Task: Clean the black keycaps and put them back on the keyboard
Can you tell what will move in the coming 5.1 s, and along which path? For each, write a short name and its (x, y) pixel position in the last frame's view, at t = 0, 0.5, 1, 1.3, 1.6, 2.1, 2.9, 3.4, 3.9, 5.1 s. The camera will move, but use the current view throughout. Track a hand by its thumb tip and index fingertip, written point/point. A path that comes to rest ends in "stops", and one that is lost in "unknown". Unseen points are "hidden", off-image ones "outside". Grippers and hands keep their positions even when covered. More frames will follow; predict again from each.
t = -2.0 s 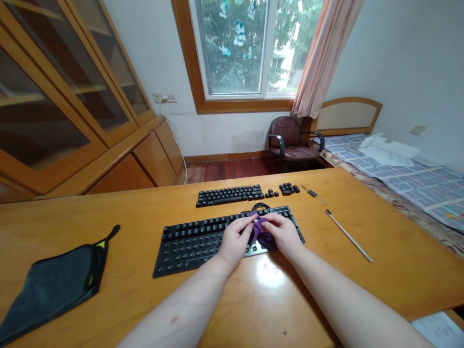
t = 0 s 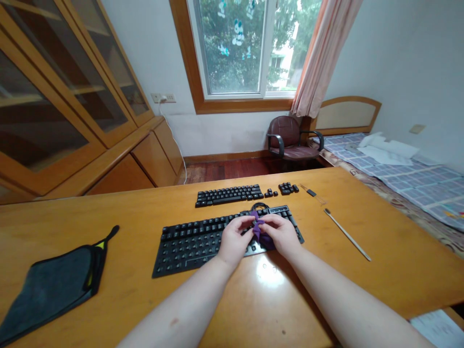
purple cloth: (258, 230) (257, 231) (258, 232) (260, 231) (267, 230) (269, 241) (268, 243) hidden hidden hidden
black keyboard: (226, 240) (226, 240) (226, 240) (226, 240) (226, 240) (226, 240) (226, 240) (226, 240) (227, 240) (243, 236)
left hand: (254, 230)/(254, 219) (252, 232)/(258, 227) (251, 233)/(258, 226) (250, 231)/(256, 224) (250, 224)/(251, 217) (252, 225)/(249, 210) (254, 229)/(256, 224) (255, 231)/(258, 227) (256, 235)/(259, 226) (256, 234)/(256, 218)
right hand: (260, 226)/(260, 222) (257, 231)/(261, 221) (258, 232)/(262, 220) (261, 226)/(264, 218) (271, 221)/(275, 217) (260, 231)/(256, 217) (262, 228)/(258, 223) (261, 228)/(258, 222) (266, 227)/(259, 227) (276, 222)/(273, 221)

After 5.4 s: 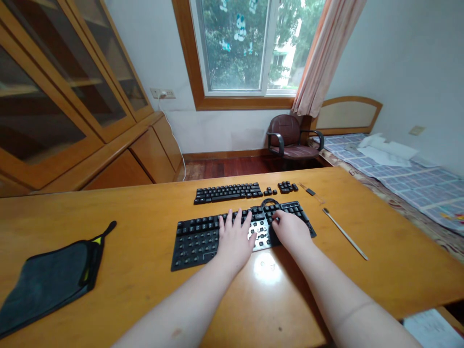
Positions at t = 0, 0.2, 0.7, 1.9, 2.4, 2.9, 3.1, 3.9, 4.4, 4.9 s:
purple cloth: hidden hidden (287, 225) (272, 202) (263, 229) (260, 235) (261, 227) (252, 226) (256, 228) (253, 231)
black keycap: hidden hidden hidden (260, 187) (253, 204) (256, 212) (254, 214) (250, 216) stops
left hand: (254, 233)/(252, 213) (257, 234)/(254, 214) (257, 233)/(254, 215) (257, 234)/(254, 216) (252, 224)/(245, 204) (251, 223)/(251, 217) (251, 223)/(252, 215) (249, 220)/(245, 214) (250, 222)/(249, 216) (249, 220)/(250, 215)
right hand: (276, 220)/(273, 219) (279, 220)/(276, 219) (265, 189)/(266, 193) (253, 183)/(258, 182) (256, 200)/(263, 208) (265, 211)/(264, 211) (267, 214)/(270, 205) (256, 219)/(254, 210) (259, 218)/(258, 213) (252, 227)/(248, 214)

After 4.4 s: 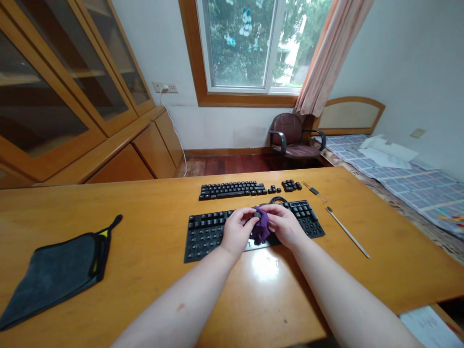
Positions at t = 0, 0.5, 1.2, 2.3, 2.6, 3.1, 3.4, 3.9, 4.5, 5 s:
purple cloth: (262, 224) (259, 227) (257, 229) (257, 224) (258, 224) (255, 228) (255, 229) (258, 226) (261, 235) (262, 233)
right hand: (266, 215)/(264, 210) (259, 223)/(255, 210) (263, 221)/(257, 210) (265, 214)/(259, 211) (266, 210)/(260, 208) (262, 218)/(259, 214) (261, 219)/(257, 214) (263, 216)/(260, 213) (262, 216)/(261, 217) (262, 217)/(262, 218)

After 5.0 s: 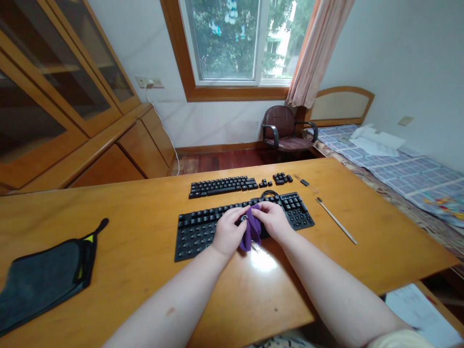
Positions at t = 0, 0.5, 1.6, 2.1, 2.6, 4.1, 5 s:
purple cloth: (252, 228) (259, 223) (264, 228) (300, 230) hidden (290, 242) (268, 197)
black keycap: (244, 217) (236, 202) (250, 211) (277, 200) (264, 212) (264, 214) hidden
left hand: (245, 219)/(250, 207) (238, 208)/(235, 195) (247, 214)/(246, 202) (254, 226)/(258, 216) (255, 228)/(257, 213) (255, 227)/(260, 213) (250, 223)/(247, 208)
right hand: (251, 212)/(252, 213) (263, 212)/(260, 210) (253, 216)/(249, 210) (277, 206)/(277, 200) (266, 215)/(264, 210) (267, 215)/(266, 217) (255, 175)/(256, 176)

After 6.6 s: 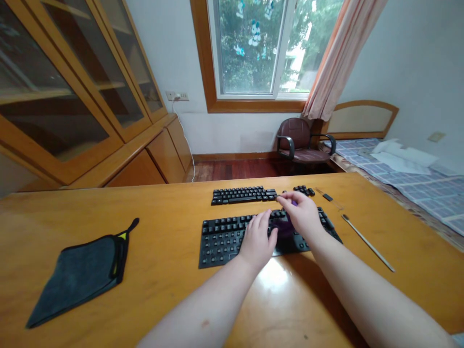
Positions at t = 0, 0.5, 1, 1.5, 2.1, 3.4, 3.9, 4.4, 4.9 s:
purple cloth: (286, 225) (291, 253) (286, 229) (280, 231) stops
black keycap: (279, 197) (276, 226) stops
left hand: (275, 231)/(272, 211) (275, 230)/(279, 222) (274, 229)/(274, 220) (272, 226)/(273, 217) (272, 227)/(275, 221) (272, 225)/(275, 216) (275, 229)/(276, 218) (271, 224)/(274, 216) (272, 224)/(273, 224)
right hand: (279, 197)/(281, 198) (279, 226)/(278, 226) (288, 221)/(290, 211) (283, 224)/(279, 217) (279, 226)/(278, 222) stops

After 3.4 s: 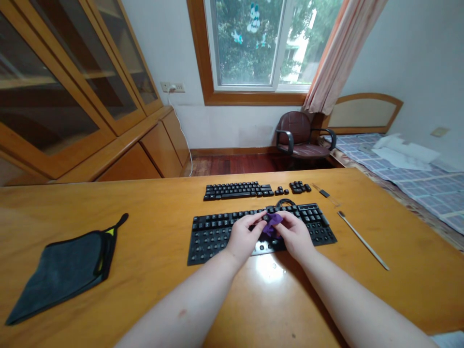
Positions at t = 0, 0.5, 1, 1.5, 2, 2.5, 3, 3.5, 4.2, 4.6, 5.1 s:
purple cloth: (273, 225) (271, 227) (270, 226) (270, 226) (271, 226) (273, 227) (274, 227) (274, 228) (277, 227) (278, 231) (276, 239)
left hand: (264, 222)/(267, 213) (266, 226)/(268, 215) (263, 221)/(266, 213) (264, 221)/(265, 221) (265, 223)/(265, 221) (268, 225)/(264, 219) (266, 227)/(270, 223) (267, 228)/(270, 222) (268, 228)/(271, 221) (268, 226)/(263, 219) (263, 232)/(265, 217)
right hand: (273, 221)/(272, 221) (272, 223)/(270, 223) (271, 222)/(268, 219) (272, 223)/(269, 222) (272, 224)/(270, 222) (273, 222)/(271, 223) (269, 226)/(271, 223) (270, 225)/(271, 225) (275, 220)/(272, 217) (286, 227)/(284, 229) (268, 232)/(267, 225)

